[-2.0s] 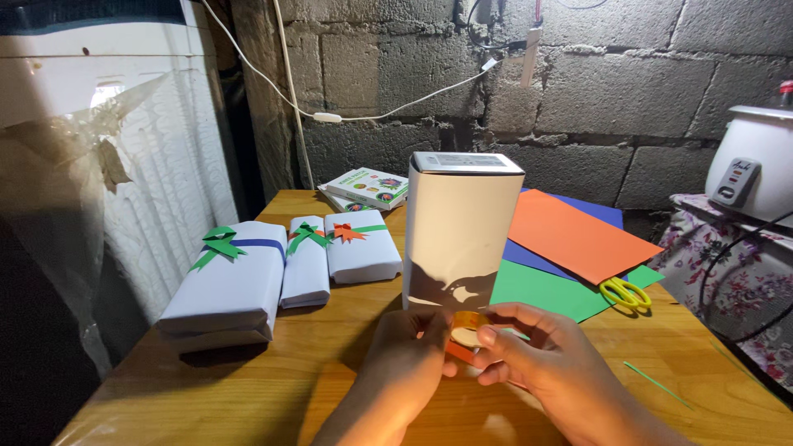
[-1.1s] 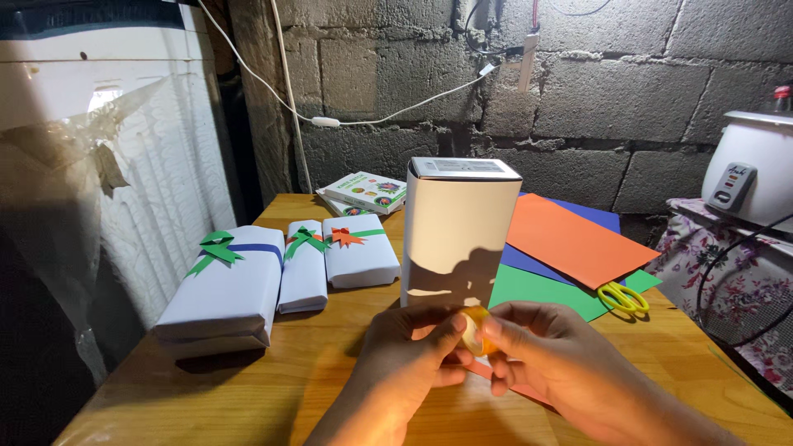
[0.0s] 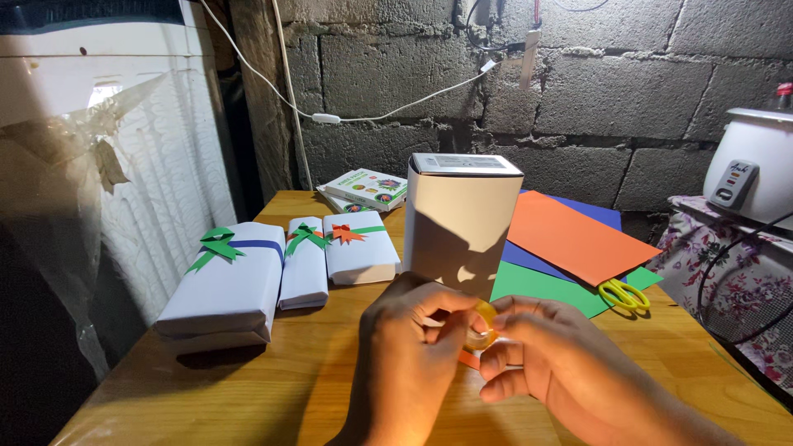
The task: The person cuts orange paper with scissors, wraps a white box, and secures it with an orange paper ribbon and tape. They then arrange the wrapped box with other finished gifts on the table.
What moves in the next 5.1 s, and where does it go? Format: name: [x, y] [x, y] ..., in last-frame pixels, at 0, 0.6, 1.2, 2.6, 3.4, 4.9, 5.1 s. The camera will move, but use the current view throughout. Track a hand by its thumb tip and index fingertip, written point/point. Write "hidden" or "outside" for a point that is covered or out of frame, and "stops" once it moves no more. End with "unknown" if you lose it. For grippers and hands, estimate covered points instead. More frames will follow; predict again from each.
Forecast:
roll of yellowish clear tape: [481, 325] [489, 317] [492, 323] [485, 318] [502, 300] [508, 327] [507, 338]
left hand: [468, 314]/[477, 303] [471, 303]/[477, 294] [481, 305]/[490, 302] [482, 362]/[476, 298] [493, 329]/[483, 277] [475, 328]/[481, 301] [486, 325]/[478, 320]
right hand: [503, 317]/[481, 329] [509, 310]/[493, 324] [510, 309]/[496, 316] [509, 307]/[478, 309] [532, 292]/[495, 295] [540, 320]/[510, 322] [532, 324]/[504, 328]

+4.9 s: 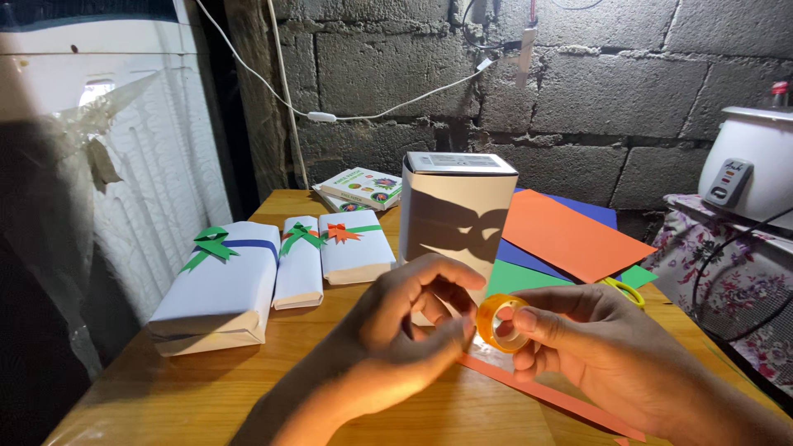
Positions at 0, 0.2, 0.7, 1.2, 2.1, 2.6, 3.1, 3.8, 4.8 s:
roll of yellowish clear tape: [502, 323] [500, 335] [489, 335] [463, 357] [441, 376] [441, 376] [444, 378] [443, 390] [524, 294]
yellow-handled scissors: [626, 291] [626, 291] [626, 291] [626, 291] [606, 307] [581, 331] [581, 360] [524, 351] [587, 296]
left hand: [467, 325]/[473, 298] [479, 322]/[471, 317] [465, 313]/[453, 314] [451, 305]/[460, 325] [433, 316]/[436, 328] [421, 314]/[428, 330] [420, 320]/[429, 334] [433, 329]/[438, 351] [419, 313]/[425, 329]
right hand: [533, 316]/[503, 319] [525, 320]/[497, 324] [509, 320]/[497, 335] [541, 308]/[550, 320] [612, 321]/[630, 310] [616, 352]/[596, 348] [631, 379]/[573, 350] [574, 347]/[523, 346] [601, 301]/[599, 298]

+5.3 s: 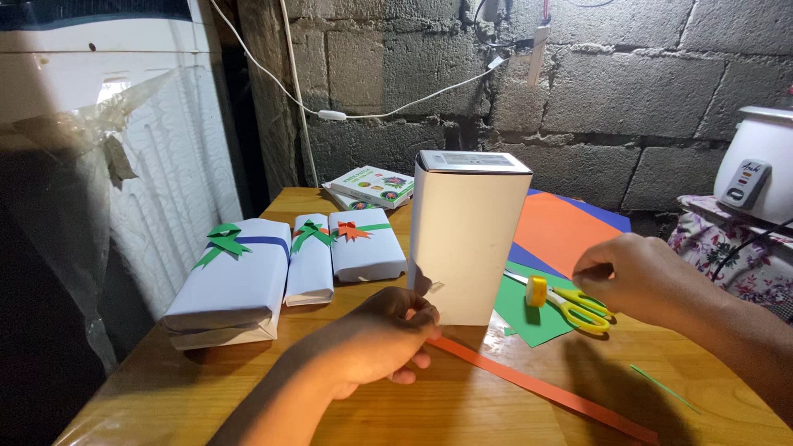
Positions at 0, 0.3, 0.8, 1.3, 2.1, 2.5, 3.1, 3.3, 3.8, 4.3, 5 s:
yellow-handled scissors: [565, 304] [567, 305] [602, 261] [528, 383] [482, 359] [486, 360] [495, 361] [508, 360] [579, 361] [592, 357] [595, 355]
left hand: [433, 314]/[435, 329] [499, 321]/[494, 313] [494, 301]/[497, 315] [411, 269]/[405, 288] [414, 285]/[417, 301] [413, 284]/[412, 302] [428, 288]/[412, 302] [434, 301]/[427, 310] [415, 314]/[402, 318] [388, 313]/[379, 318] [386, 319]/[378, 322]
right hand: [579, 283]/[582, 271] [594, 324]/[601, 307] [620, 282]/[606, 286] [540, 406]/[525, 377] [500, 389]/[499, 384] [493, 392]/[478, 384] [498, 396]/[500, 385] [521, 388]/[507, 369] [598, 377]/[560, 341] [632, 375]/[589, 341] [627, 380]/[591, 349]

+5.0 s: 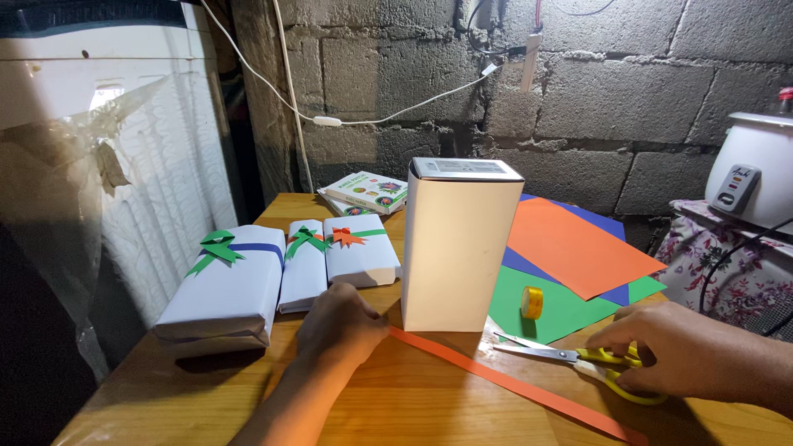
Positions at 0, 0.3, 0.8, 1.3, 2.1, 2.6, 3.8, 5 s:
orange paper strip: [518, 387] [519, 389] [499, 300] [531, 283] [474, 334] [475, 334] [454, 345] [476, 260]
left hand: [381, 325]/[372, 329] [398, 315]/[384, 311] [390, 244]/[385, 239] [395, 245]/[379, 241] [401, 246]/[369, 227] [406, 242]/[412, 233] [471, 296]/[436, 235] [434, 298]/[418, 250]
right hand: [620, 385]/[585, 354] [604, 370]/[565, 307] [497, 269]/[492, 200] [490, 259]/[465, 219] [491, 261]/[468, 219] [492, 262]/[470, 218] [515, 402]/[506, 373] [561, 245]/[548, 248]

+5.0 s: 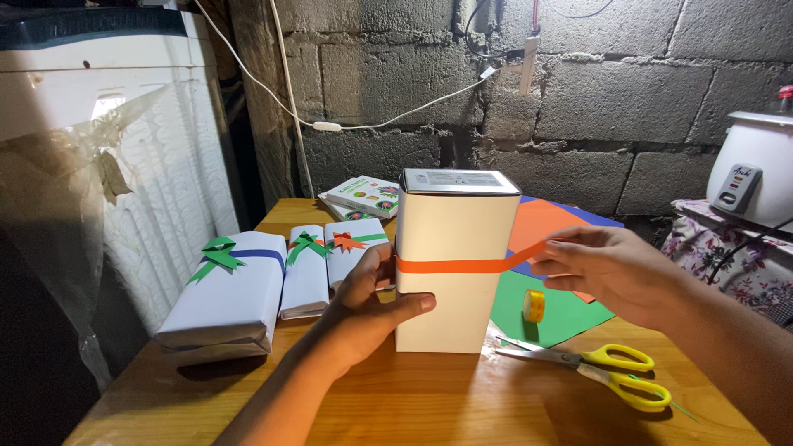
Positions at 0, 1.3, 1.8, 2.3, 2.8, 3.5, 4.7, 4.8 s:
yellow-handled scissors: [591, 364] [591, 364] [591, 364] [591, 364] [591, 364] [591, 364] [643, 311] [638, 310]
orange paper strip: [468, 265] [406, 267] [406, 265] [407, 267] [390, 266] stops
tall white box: [452, 260] [412, 267] [416, 270] stops
left hand: [430, 303]/[414, 255] [421, 281]/[413, 260] [418, 280]/[408, 264] [428, 291]/[405, 252] [421, 263]/[409, 245] stops
right hand: [556, 247]/[543, 250] [435, 260]/[427, 255] [437, 261]/[429, 257] [436, 264]/[435, 264] [435, 253]/[435, 258] [585, 312]/[583, 313] [654, 299]/[634, 297] [650, 299]/[630, 302]

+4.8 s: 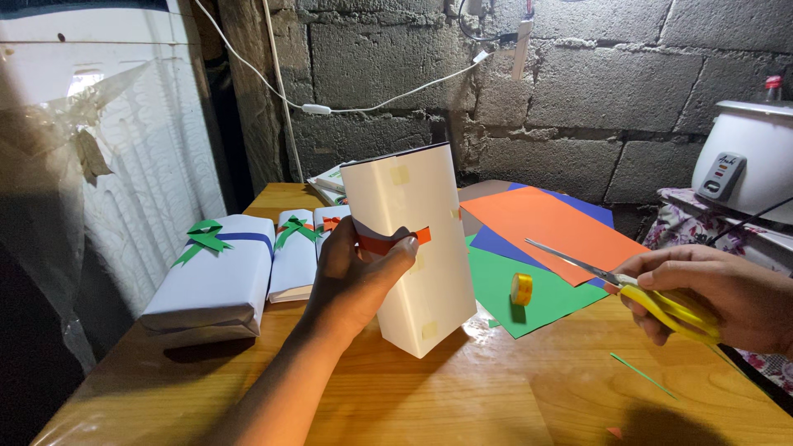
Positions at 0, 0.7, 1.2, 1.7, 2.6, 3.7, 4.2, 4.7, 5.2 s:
yellow-handled scissors: [632, 287] [558, 350] [576, 363] [576, 363] [576, 363] [576, 363] [576, 363] hidden hidden
right hand: [640, 281]/[620, 284] [568, 363]/[561, 349] [527, 337]/[527, 328] [495, 331]/[477, 316] [506, 314]/[504, 306] [449, 235]/[459, 256] [437, 235]/[434, 243] [449, 232]/[469, 251] [464, 224]/[471, 247]

